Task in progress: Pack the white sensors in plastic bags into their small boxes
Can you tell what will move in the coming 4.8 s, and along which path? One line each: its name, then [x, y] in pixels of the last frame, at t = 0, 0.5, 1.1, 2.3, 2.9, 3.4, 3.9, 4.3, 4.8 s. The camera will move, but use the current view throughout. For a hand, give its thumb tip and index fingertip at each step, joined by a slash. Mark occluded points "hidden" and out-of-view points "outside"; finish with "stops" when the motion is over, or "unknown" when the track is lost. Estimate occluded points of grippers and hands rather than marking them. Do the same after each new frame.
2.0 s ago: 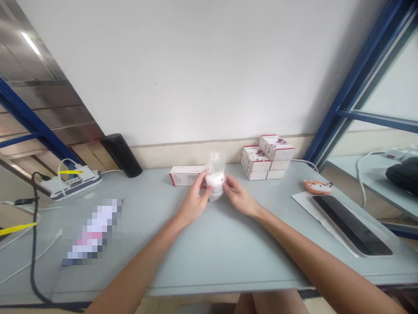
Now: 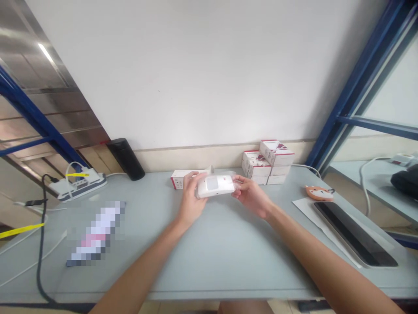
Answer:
white sensor in plastic bag: [216, 186] [215, 190] [218, 182] [219, 186] [230, 175] [229, 171] hidden hidden hidden
small white and red box: [185, 180] [185, 180] [185, 180] [185, 180] [196, 176] [214, 182] [216, 187] [221, 191] [222, 194]
left hand: [211, 192]/[205, 174] [211, 187]/[208, 182] [208, 192]/[213, 185] [212, 190]/[218, 187] [208, 183]/[207, 170] [220, 187]/[213, 174] [217, 182]/[208, 168] [217, 185]/[219, 183] [222, 190]/[217, 178]
right hand: [236, 189]/[236, 182] [230, 186]/[232, 181] [235, 183]/[235, 174] [221, 203]/[221, 171] [223, 188]/[239, 161] [224, 185]/[237, 159] [222, 193]/[215, 184] [224, 186]/[226, 179] [232, 181]/[236, 174]

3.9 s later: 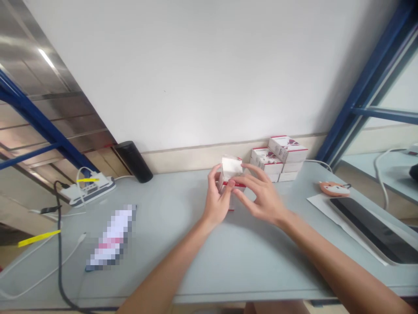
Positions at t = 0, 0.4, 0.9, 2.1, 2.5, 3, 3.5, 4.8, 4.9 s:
small white and red box: [230, 186] [235, 190] [237, 193] [243, 190] [236, 191] [231, 190] [232, 192] stops
left hand: [231, 181]/[220, 167] [231, 184]/[231, 182] [236, 189]/[230, 177] [238, 194]/[228, 171] [232, 191]/[233, 179] [230, 187]/[220, 174] [230, 186]/[218, 176] [229, 185]/[233, 175] [230, 186]/[237, 177]
right hand: [236, 192]/[229, 183] [238, 185]/[240, 177] [247, 180]/[250, 172] [255, 166]/[252, 169] [264, 164]/[265, 151] [263, 160]/[261, 157] [247, 176]/[234, 171] [249, 167]/[241, 169] [248, 174]/[232, 172]

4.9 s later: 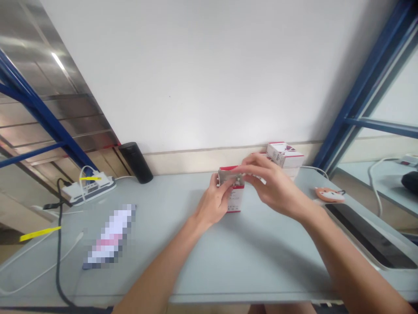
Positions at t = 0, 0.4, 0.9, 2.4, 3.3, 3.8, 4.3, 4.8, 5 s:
small white and red box: [233, 193] [235, 193] [234, 193] [222, 187] [202, 176] stops
small white and red box: [264, 164] [264, 164] [264, 164] [264, 164] [263, 164] [225, 173] [224, 177] [239, 183] [236, 183]
left hand: [229, 189]/[236, 180] [231, 189]/[234, 184] [232, 192]/[231, 177] [209, 174]/[208, 176] [204, 186]/[208, 176] [218, 176]/[210, 164] [224, 188]/[218, 167] [229, 195]/[235, 182] [229, 194]/[235, 178]
right hand: [246, 177]/[231, 174] [242, 177]/[237, 183] [238, 178]/[244, 172] [224, 199]/[225, 171] [262, 177]/[257, 162] [237, 177]/[238, 175] [228, 192]/[233, 171] [243, 176]/[238, 170] [244, 175]/[237, 172]

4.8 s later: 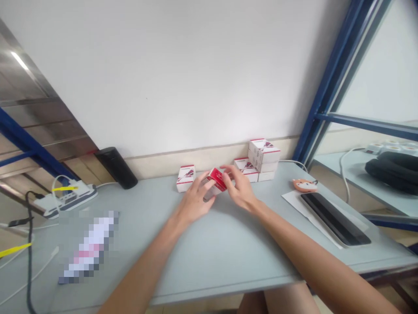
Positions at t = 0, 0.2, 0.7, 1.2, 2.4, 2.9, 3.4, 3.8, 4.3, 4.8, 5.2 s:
left hand: [212, 194]/[216, 181] [211, 193]/[215, 178] [212, 194]/[216, 182] [211, 193]/[206, 168] [208, 191]/[207, 168] [209, 191]/[207, 170] [210, 191]/[208, 169] [209, 191]/[208, 170] [208, 191]/[206, 169] [208, 191]/[205, 168] [207, 194]/[216, 176]
right hand: [223, 176]/[220, 170] [224, 174]/[218, 172] [233, 164]/[225, 166] [218, 180]/[214, 174] [247, 167]/[244, 166] [219, 182]/[215, 180] [220, 183]/[220, 181] [219, 183]/[224, 186] [253, 167]/[246, 166] [246, 168]/[234, 162] [225, 181]/[219, 181]

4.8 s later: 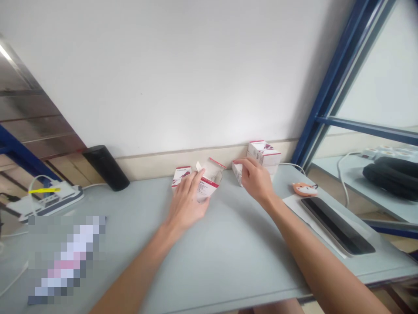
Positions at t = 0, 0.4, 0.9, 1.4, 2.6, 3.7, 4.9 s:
small white and red box: [206, 188] [211, 190] [209, 189] [209, 195] [206, 203] stops
white sensor with antenna: hidden hidden [220, 178] [234, 173] [209, 190] [205, 193] [224, 203]
clear plastic bag: hidden hidden [223, 177] [241, 167] [239, 163] [228, 173] [228, 173]
left hand: [205, 194]/[204, 171] [205, 199]/[215, 179] [205, 202]/[207, 175] [207, 206]/[212, 184] [203, 180]/[213, 182] [205, 182]/[195, 187] [229, 204]/[212, 196]
right hand: [246, 171]/[234, 164] [223, 184]/[218, 184] [230, 185]/[224, 186] [250, 158]/[249, 161] [253, 157]/[256, 157] [224, 171]/[220, 179] [317, 139]/[300, 148]

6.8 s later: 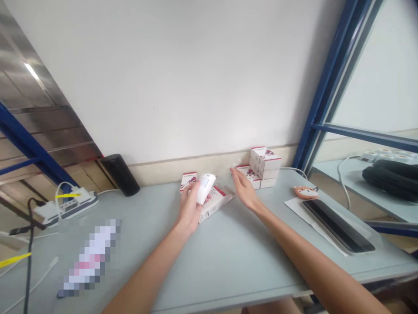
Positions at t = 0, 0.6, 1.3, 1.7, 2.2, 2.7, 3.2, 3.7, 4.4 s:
white sensor with antenna: [204, 188] [208, 189] [211, 191] [213, 191] [211, 184] [211, 186] [204, 184] [206, 184] [212, 184]
clear plastic bag: [223, 172] [225, 171] [221, 166] [219, 168] [218, 170] [211, 181] [210, 187] [211, 185] [217, 184]
left hand: [201, 181]/[199, 183] [205, 182]/[199, 180] [210, 184]/[205, 179] [217, 189]/[205, 187] [210, 189]/[203, 177] [212, 194]/[210, 182] [204, 182]/[207, 181] [201, 180]/[205, 179] [213, 192]/[204, 177]
right hand: [234, 172]/[229, 169] [245, 167]/[233, 166] [240, 170]/[233, 167] [225, 181]/[218, 183] [217, 190]/[214, 186] [216, 199]/[215, 198] [223, 188]/[222, 180] [223, 183]/[222, 181] [227, 181]/[229, 181]

